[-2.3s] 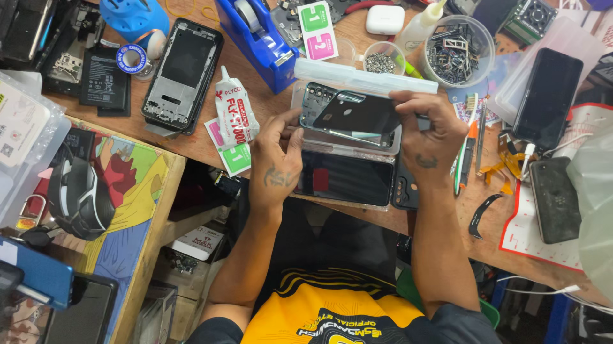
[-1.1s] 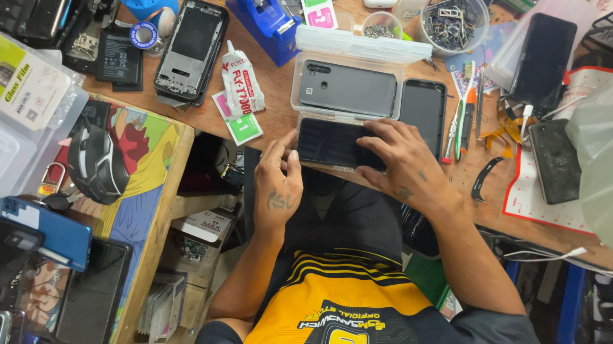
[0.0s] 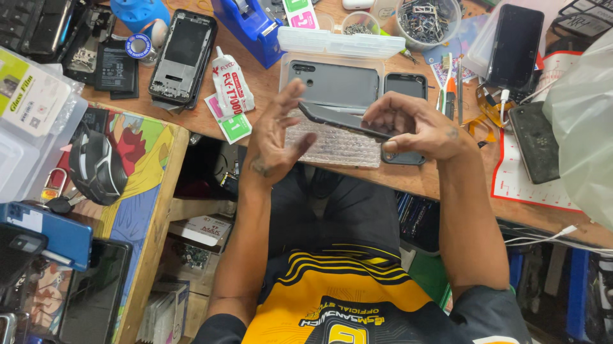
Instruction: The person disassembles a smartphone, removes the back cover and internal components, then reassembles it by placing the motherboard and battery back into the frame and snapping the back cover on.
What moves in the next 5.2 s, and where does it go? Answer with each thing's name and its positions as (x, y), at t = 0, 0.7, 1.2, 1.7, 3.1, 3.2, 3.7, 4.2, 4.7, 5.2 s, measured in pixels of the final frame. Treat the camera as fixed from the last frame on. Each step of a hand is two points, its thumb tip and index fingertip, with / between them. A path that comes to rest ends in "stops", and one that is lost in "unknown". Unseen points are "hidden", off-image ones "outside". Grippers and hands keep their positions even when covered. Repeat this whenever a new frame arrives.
black smartphone with exposed internals: (347, 122) (350, 116) (337, 114) (337, 113) (338, 117) (333, 114) (333, 107) stops
left hand: (318, 135)/(295, 82) (339, 137)/(334, 112) (330, 126)/(326, 106) (333, 129)/(331, 116) (326, 124)/(329, 118) (322, 122)/(324, 118) (337, 137)/(331, 107) (335, 139)/(327, 108) (341, 145)/(329, 105) (326, 113)/(332, 110)
right hand: (383, 151)/(368, 120) (396, 114)/(349, 129) (372, 111)/(356, 113) (367, 109)/(355, 113) (364, 103)/(349, 104) (369, 106)/(351, 110) (369, 122)/(358, 113) stops

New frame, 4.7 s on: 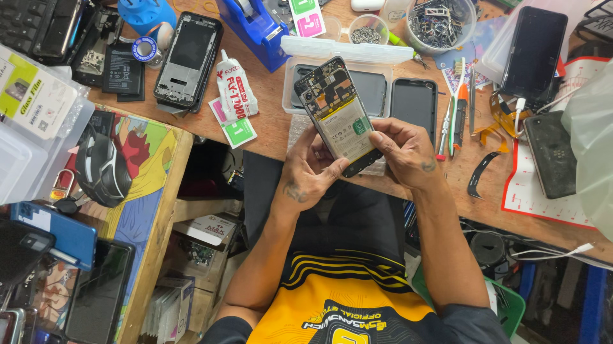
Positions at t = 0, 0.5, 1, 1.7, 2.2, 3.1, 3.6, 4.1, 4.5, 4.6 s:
black smartphone with exposed internals: (339, 117) (339, 117) (338, 115) (357, 91) (408, 75) (346, 145) (345, 146) (343, 144) (342, 144) (336, 142)
bubble wrap sleeve: (301, 126) (301, 126) (301, 126) (301, 126) (352, 150) (336, 161) (331, 166) (333, 171) (329, 167) (329, 167)
left hand: (346, 161)/(336, 119) (332, 129)/(339, 125) (327, 122)/(335, 117) (335, 144)/(327, 116) (308, 155)/(320, 141) (323, 183)/(316, 160) (324, 173)/(291, 130) (323, 171)/(304, 133) (307, 154)/(296, 139) (302, 151)/(294, 139)
right hand: (375, 135)/(364, 125) (373, 135)/(363, 126) (372, 132)/(362, 124) (390, 116)/(394, 101) (434, 110)/(440, 95) (376, 161)/(378, 150) (368, 169)/(365, 153) (363, 174)/(360, 159) (358, 177)/(357, 162) (356, 176)/(357, 163)

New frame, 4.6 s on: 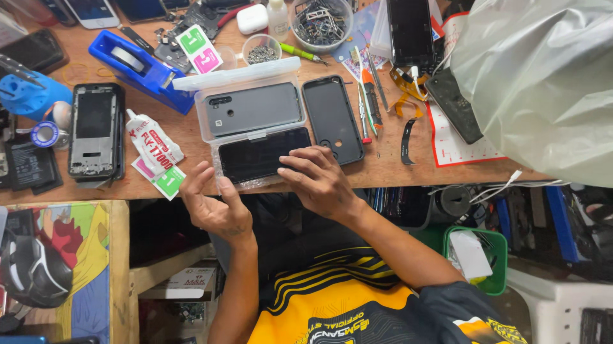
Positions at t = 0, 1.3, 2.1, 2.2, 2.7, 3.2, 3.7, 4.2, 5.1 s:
left hand: (223, 179)/(211, 171) (198, 162)/(184, 154) (187, 163)/(190, 167) (191, 163)/(194, 167) (182, 172)/(199, 180) (191, 170)/(193, 163) (202, 168)/(202, 165) (206, 157)/(207, 153) (167, 185)/(185, 187)
right hand: (289, 181)/(281, 169) (283, 147)/(295, 125) (286, 157)/(298, 153) (286, 154)/(296, 151) (285, 149)/(293, 144) (263, 150)/(270, 139) (258, 149)/(261, 141) (234, 150)/(232, 142) (177, 187)/(170, 177)

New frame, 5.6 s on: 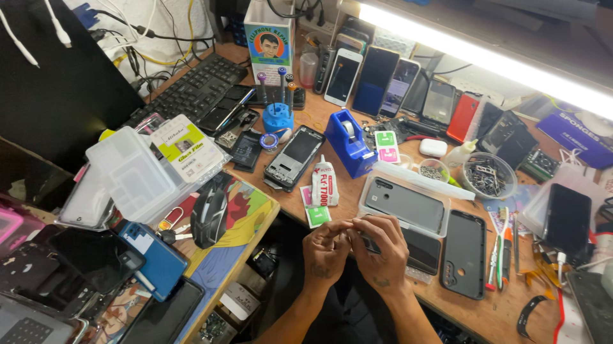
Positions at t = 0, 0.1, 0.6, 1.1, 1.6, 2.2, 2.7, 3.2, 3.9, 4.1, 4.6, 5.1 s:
small translucent plastic cup: hidden hidden hidden hidden hidden hidden (391, 44) (418, 233) (415, 241) (414, 237) stops
circuit board bunch with orange flex cable and white wire: hidden hidden hidden hidden hidden hidden hidden (439, 218) (438, 241) (442, 234) (451, 233) (438, 227)
left hand: (348, 233)/(352, 224) (349, 233)/(352, 224) (346, 227)/(349, 216) (328, 196)/(333, 196) (316, 181)/(318, 182) (315, 181)/(318, 183) (341, 210)/(342, 197) (376, 235)/(395, 210) (387, 228)/(407, 209) (385, 227)/(407, 211) (383, 221)/(407, 216) (383, 218)/(409, 215)
right hand: (351, 230)/(357, 220) (352, 229)/(357, 219) (346, 226)/(348, 211) (389, 128)/(399, 119) (412, 23)/(415, 15) (423, 10)/(424, 2) (464, 74)/(461, 63) (446, 258)/(449, 248) (451, 267)/(456, 234) (439, 254)/(458, 206) (442, 251)/(435, 216) (442, 232)/(443, 216)

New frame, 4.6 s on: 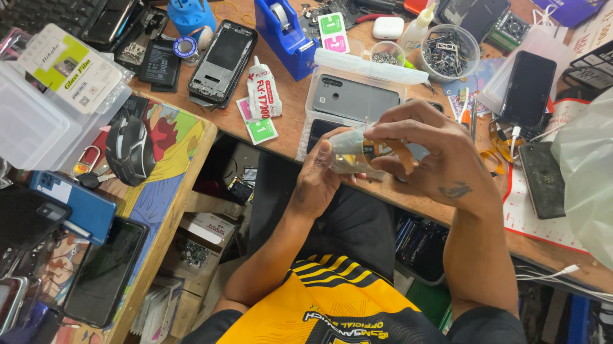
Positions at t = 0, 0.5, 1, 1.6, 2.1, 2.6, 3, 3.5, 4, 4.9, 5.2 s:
small translucent plastic cup: (354, 151) (359, 149) (357, 151) (341, 139) (396, 171) (405, 179) (405, 178) (405, 177) (408, 184) (405, 174) (405, 172)
circuit board bunch with orange flex cable and white wire: (388, 150) (376, 142) (390, 133) (421, 110) (484, 173) (456, 190) (459, 189) (463, 181) (491, 178) stops
green plastic clip: hidden hidden (366, 153) (348, 135) (412, 168) (422, 175) (422, 174) (421, 173) (424, 179) (440, 168) (436, 169)
left hand: (322, 143)/(350, 131) (323, 139)/(354, 130) (321, 138)/(356, 127) (304, 129)/(336, 119) (365, 156)/(395, 155) (377, 163)/(404, 163) (377, 162)/(403, 162) (377, 162)/(402, 162) (383, 163)/(409, 159) (380, 161)/(403, 155) (378, 159)/(401, 151)
right hand: (381, 169)/(369, 133) (382, 147)/(381, 130) (411, 134)/(415, 124) (440, 109)/(447, 107) (496, 173)/(502, 171) (461, 183)/(465, 178) (470, 180)/(483, 166) (476, 187)/(489, 166) (446, 203)/(461, 185) (434, 185)/(442, 170) (432, 188)/(439, 171)

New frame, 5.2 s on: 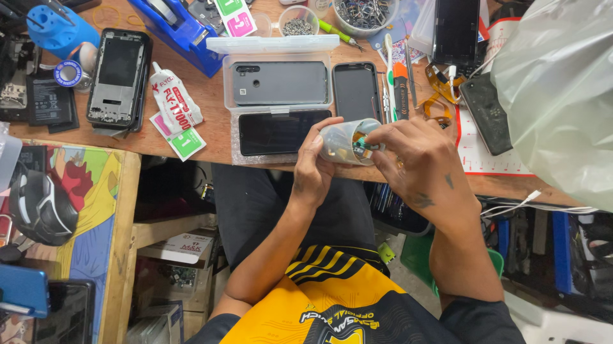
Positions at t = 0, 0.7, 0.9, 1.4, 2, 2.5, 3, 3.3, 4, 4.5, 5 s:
small translucent plastic cup: (351, 142) (351, 142) (355, 144) (354, 149) (357, 143) (354, 135) (348, 131) (345, 131) (359, 151) (356, 149) (358, 140)
green plastic clip: (362, 143) (373, 140) (376, 139) (441, 122) (431, 124) (431, 124) (431, 124) (431, 124) (431, 124) hidden hidden
small silver metal tool: hidden hidden hidden (359, 145) (364, 139) (370, 130) (457, 111) (457, 117) hidden hidden hidden
narrow green circuit board with wire: hidden hidden hidden hidden hidden hidden (351, 133) (344, 134) (367, 147) (366, 149) (387, 128)
left hand: (317, 138)/(341, 120) (317, 135)/(343, 117) (324, 136)/(350, 120) (322, 137)/(349, 120) (323, 133)/(349, 116) (319, 131)/(343, 115) (313, 128)/(340, 114) (310, 127)/(336, 111) (327, 139)/(354, 120) (329, 140)/(353, 118) (324, 135)/(348, 117)
right hand: (374, 158)/(373, 140) (386, 154)/(384, 131) (394, 149)/(395, 129) (453, 131)/(459, 118) (388, 184)/(411, 135) (387, 138)/(389, 126) (485, 127)/(497, 125) (462, 126)/(470, 122) (387, 171)/(394, 145) (372, 159)/(376, 142) (417, 128)/(418, 119)

